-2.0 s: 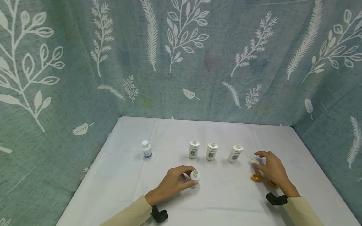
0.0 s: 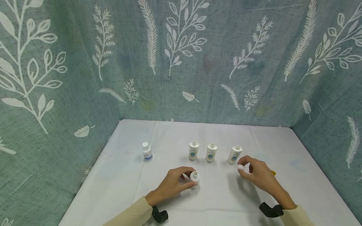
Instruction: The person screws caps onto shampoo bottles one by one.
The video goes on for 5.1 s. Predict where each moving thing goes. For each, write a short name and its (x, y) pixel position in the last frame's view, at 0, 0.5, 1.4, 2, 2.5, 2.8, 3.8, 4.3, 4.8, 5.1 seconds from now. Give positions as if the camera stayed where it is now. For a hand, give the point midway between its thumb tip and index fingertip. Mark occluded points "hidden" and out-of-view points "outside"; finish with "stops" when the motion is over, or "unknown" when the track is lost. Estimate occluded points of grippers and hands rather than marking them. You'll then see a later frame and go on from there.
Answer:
small white screw cap: (242, 168) (225, 170) (204, 169) (195, 172) stops
right hand: (231, 166) (214, 169) (196, 169) (188, 172) stops

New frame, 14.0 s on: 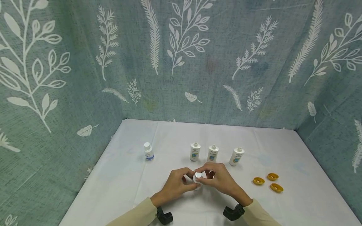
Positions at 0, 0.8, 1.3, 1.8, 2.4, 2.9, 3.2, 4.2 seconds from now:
small round white bottle: (197, 180) (198, 178) (191, 172) (179, 161) (169, 153) (167, 151) (167, 150) (168, 153)
small white screw cap: (199, 175) (199, 173) (193, 167) (180, 156) (169, 148) (166, 146) stops
left hand: (191, 180) (192, 180) (185, 173) (173, 161) (162, 152) (161, 150) (160, 150) (164, 163)
right hand: (189, 175) (193, 176) (186, 171) (174, 160) (163, 150) (162, 148) (161, 148) (171, 155)

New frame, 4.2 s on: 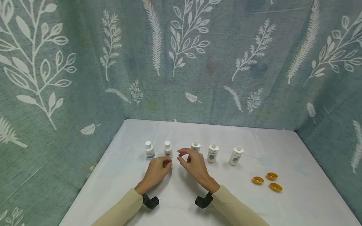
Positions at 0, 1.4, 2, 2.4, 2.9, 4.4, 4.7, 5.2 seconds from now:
white shampoo bottle with green label: (195, 148) (195, 150) (195, 151) (193, 152) (191, 157) (194, 172) stops
left hand: (165, 162) (187, 152) (189, 152) (187, 154) (185, 159) (188, 173) stops
right hand: (172, 154) (193, 146) (189, 147) (186, 149) (185, 154) (189, 170) (192, 170) (220, 170)

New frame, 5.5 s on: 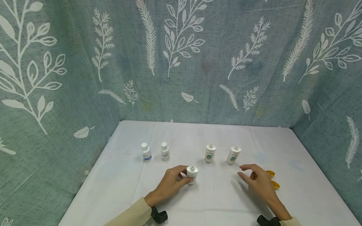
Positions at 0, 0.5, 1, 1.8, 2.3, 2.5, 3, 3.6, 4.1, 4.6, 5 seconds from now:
gold oval cap: (255, 179) (255, 179) (255, 179) (255, 177) (249, 175) (244, 174) (233, 171) (221, 167) (213, 165) (204, 160) (195, 164)
right hand: (232, 170) (244, 170) (249, 171) (244, 178) (239, 175) (236, 174) (225, 171) (211, 168) (204, 165) (196, 160) (188, 163)

